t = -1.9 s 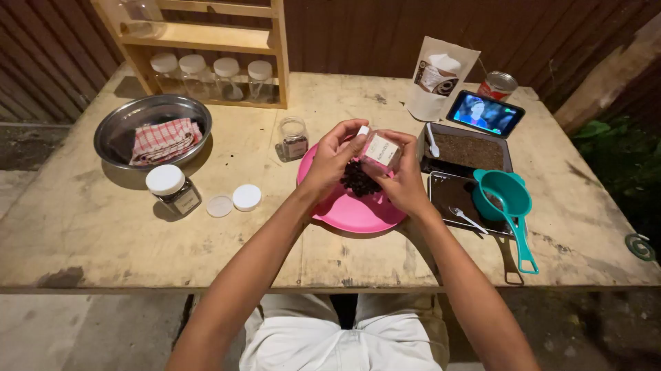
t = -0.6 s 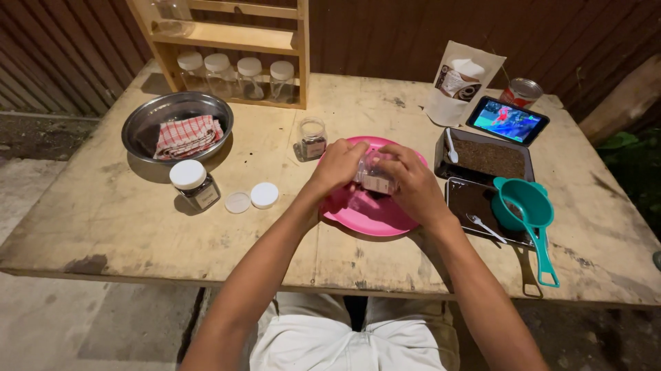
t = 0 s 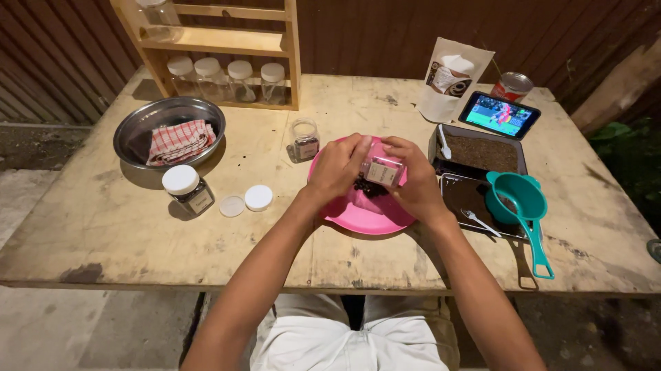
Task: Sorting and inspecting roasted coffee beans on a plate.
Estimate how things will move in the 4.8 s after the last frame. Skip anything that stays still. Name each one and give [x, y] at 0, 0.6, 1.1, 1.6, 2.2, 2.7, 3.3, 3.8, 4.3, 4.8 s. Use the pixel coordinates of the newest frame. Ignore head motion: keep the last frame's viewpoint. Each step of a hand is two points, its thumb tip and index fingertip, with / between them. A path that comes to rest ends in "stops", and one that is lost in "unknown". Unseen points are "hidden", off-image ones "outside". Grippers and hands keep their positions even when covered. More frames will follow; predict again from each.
empty clear labelled jar: [382, 168] [383, 167] [376, 171] [391, 163] [391, 152] [383, 157] [389, 163] [385, 158] [379, 159] [384, 153]
white screw lid: [366, 160] [361, 158] [365, 157] [370, 156] [370, 143] [367, 142] [375, 143] [373, 138] [387, 138] [390, 135]
left hand: [373, 140]/[365, 157] [373, 160]/[370, 148] [361, 138]/[364, 152] [379, 164]/[381, 144] [364, 132]/[366, 122] [378, 141]/[372, 139] [381, 152]/[382, 132] [379, 145]/[380, 122] [369, 140]/[379, 123] [379, 148]/[379, 126]
right hand: [376, 176]/[385, 148] [365, 190]/[378, 140] [368, 176]/[372, 151] [392, 157]/[380, 147] [375, 170]/[395, 134] [370, 174]/[390, 136] [400, 145]/[379, 145] [402, 145]/[376, 145] [376, 176]/[385, 137] [376, 167]/[387, 134]

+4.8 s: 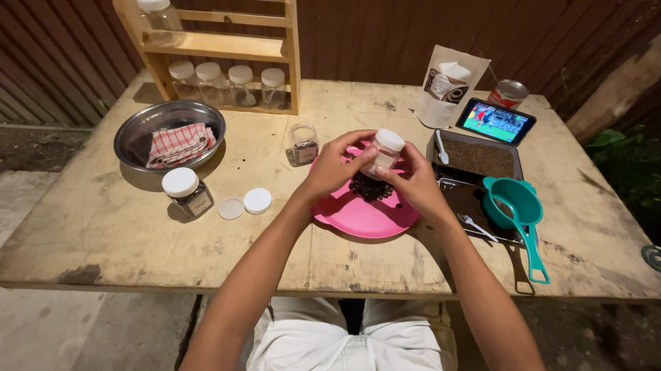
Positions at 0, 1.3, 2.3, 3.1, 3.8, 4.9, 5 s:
empty clear labelled jar: [383, 158] [349, 123] stops
white screw lid: [389, 139] [348, 110] stops
clear labelled coffee bean jar: [192, 199] [192, 199] [192, 199] [192, 199] [172, 209] [283, 154] [300, 150]
white screw lid: [180, 182] [180, 182] [180, 182] [180, 182] [157, 191] [278, 133] [298, 129]
left hand: [379, 152]/[379, 130] [359, 134]/[339, 112] [346, 171]/[339, 146] [263, 201]/[253, 175] [161, 233]/[135, 212] [274, 182]/[261, 141] [291, 178]/[280, 137]
right hand: [375, 171]/[386, 139] [354, 134]/[356, 99] [360, 167]/[363, 134] [290, 182]/[278, 151] [187, 218]/[163, 181] [296, 164]/[283, 125] [314, 158]/[306, 123]

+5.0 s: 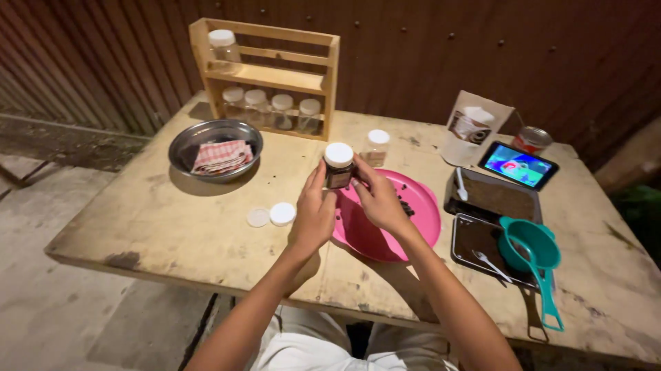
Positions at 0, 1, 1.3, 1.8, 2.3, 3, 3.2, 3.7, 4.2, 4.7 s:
clear labelled coffee bean jar: [338, 173] [405, 175] [403, 183] [411, 196] [408, 202] [409, 197] [421, 192] [418, 197] [414, 199] [412, 202]
white screw lid: [339, 154] [409, 155] [407, 162] [395, 180] [389, 190] [386, 186] [403, 181] [378, 179] [371, 184] [376, 192]
left hand: [329, 197]/[323, 159] [382, 184]/[399, 156] [387, 175]/[395, 158] [405, 189]/[411, 154] [403, 194]/[396, 179] [402, 179]/[389, 184] [403, 196]/[410, 163] [381, 163]/[383, 173] [381, 179]/[386, 186] [400, 192]/[394, 189]
right hand: [351, 181]/[348, 149] [410, 186]/[426, 155] [410, 193]/[422, 160] [414, 201]/[412, 170] [399, 207]/[399, 172] [390, 211]/[408, 178] [402, 206]/[422, 168] [401, 210]/[422, 178] [398, 213]/[418, 180] [396, 218]/[412, 183]

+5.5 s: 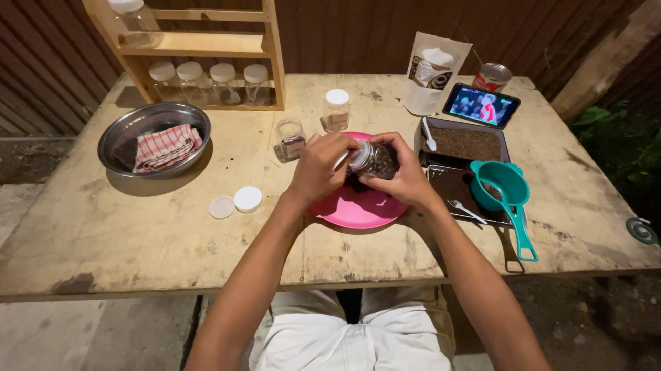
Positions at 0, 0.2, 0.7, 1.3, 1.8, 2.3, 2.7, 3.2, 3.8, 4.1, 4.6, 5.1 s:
clear labelled coffee bean jar: [375, 161] [372, 161] [373, 162] [374, 160] [371, 159] [377, 158] [379, 152] [387, 146] [386, 146] [382, 145] [371, 147] [369, 148]
white screw lid: [341, 160] [341, 159] [344, 158] [334, 149] [332, 148] stops
translucent inner jar cap: [358, 156] [357, 156] [356, 155] [349, 149] [346, 146] [343, 147] [343, 148] [347, 153] [348, 154] [348, 151] [346, 147] [346, 144]
left hand: [357, 156]/[360, 152] [356, 154]/[358, 151] [353, 155]/[356, 149] [343, 153]/[352, 150] [342, 146]/[344, 144] [341, 145]/[341, 144] [340, 148]/[343, 143] [343, 151]/[346, 148] [346, 153]/[350, 151] [347, 152]/[349, 149] [346, 150]/[349, 146] [343, 145]/[350, 137]
right hand: [364, 180]/[373, 140] [360, 181]/[372, 145] [365, 175]/[373, 147] [367, 171]/[373, 146] [369, 177]/[373, 135] [369, 167]/[378, 126] [371, 160]/[378, 123] [381, 147]/[394, 115] [379, 147]/[394, 114] [379, 149]/[392, 116] [375, 155]/[387, 126] [371, 161]/[388, 131]

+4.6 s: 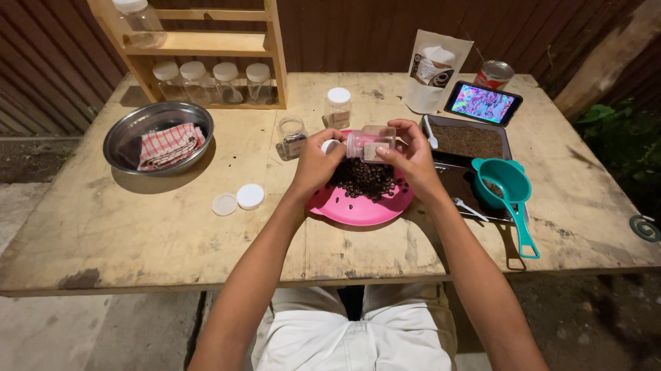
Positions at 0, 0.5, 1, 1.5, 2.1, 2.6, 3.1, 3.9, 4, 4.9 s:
clear labelled coffee bean jar: [373, 144] [371, 145] [376, 147] [378, 159] [378, 161] [382, 150] [379, 153] [374, 158] stops
white screw lid: [329, 147] [330, 146] [339, 154] [351, 165] [351, 168] [342, 155] [339, 158] [352, 145] stops
translucent inner jar cap: [348, 144] [348, 141] [359, 137] [367, 144] [369, 147] [374, 136] [368, 137] hidden hidden hidden
left hand: [349, 147]/[352, 143] [345, 142]/[352, 134] [375, 177]/[362, 129] [383, 193]/[376, 138] [381, 192]/[376, 141] [380, 176]/[360, 118] [342, 137]/[359, 137] [366, 147]/[354, 134] [364, 147]/[353, 135] [348, 138]/[357, 126]
right hand: [377, 152]/[389, 123] [373, 158]/[390, 128] [374, 161]/[391, 115] [375, 155]/[375, 127] [382, 153]/[376, 138] [381, 148]/[382, 123] [375, 152]/[380, 120] [360, 175]/[369, 136] [357, 176]/[368, 138] [357, 166]/[369, 135]

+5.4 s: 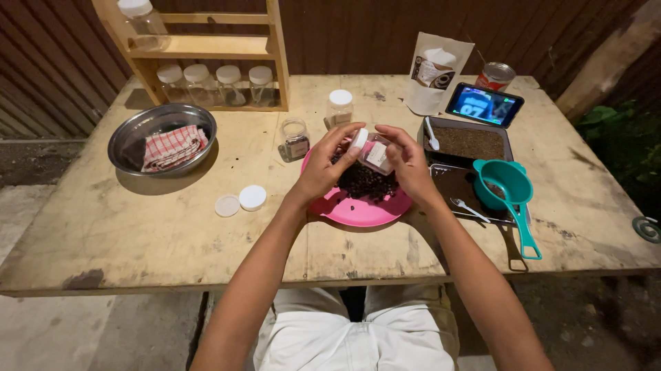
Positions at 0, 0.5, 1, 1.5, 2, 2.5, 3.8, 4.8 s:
clear labelled coffee bean jar: [377, 153] [381, 153] [369, 159] [381, 150] [370, 158] [378, 152] [361, 160] [372, 151]
white screw lid: [358, 141] [357, 146] [348, 153] [357, 141] [347, 152] [355, 141] [342, 151] [340, 136]
left hand: [361, 149]/[366, 122] [363, 153]/[362, 133] [340, 139]/[346, 158] [361, 144]/[362, 123] [354, 139]/[351, 148] [358, 141]/[360, 134] [343, 128]/[345, 156] [340, 128]/[349, 130]
right hand: [385, 146]/[376, 125] [375, 152]/[376, 132] [356, 178]/[364, 148] [366, 162]/[376, 135] [357, 173]/[364, 143] [361, 167]/[372, 136] [354, 167]/[351, 163] [360, 165]/[373, 134]

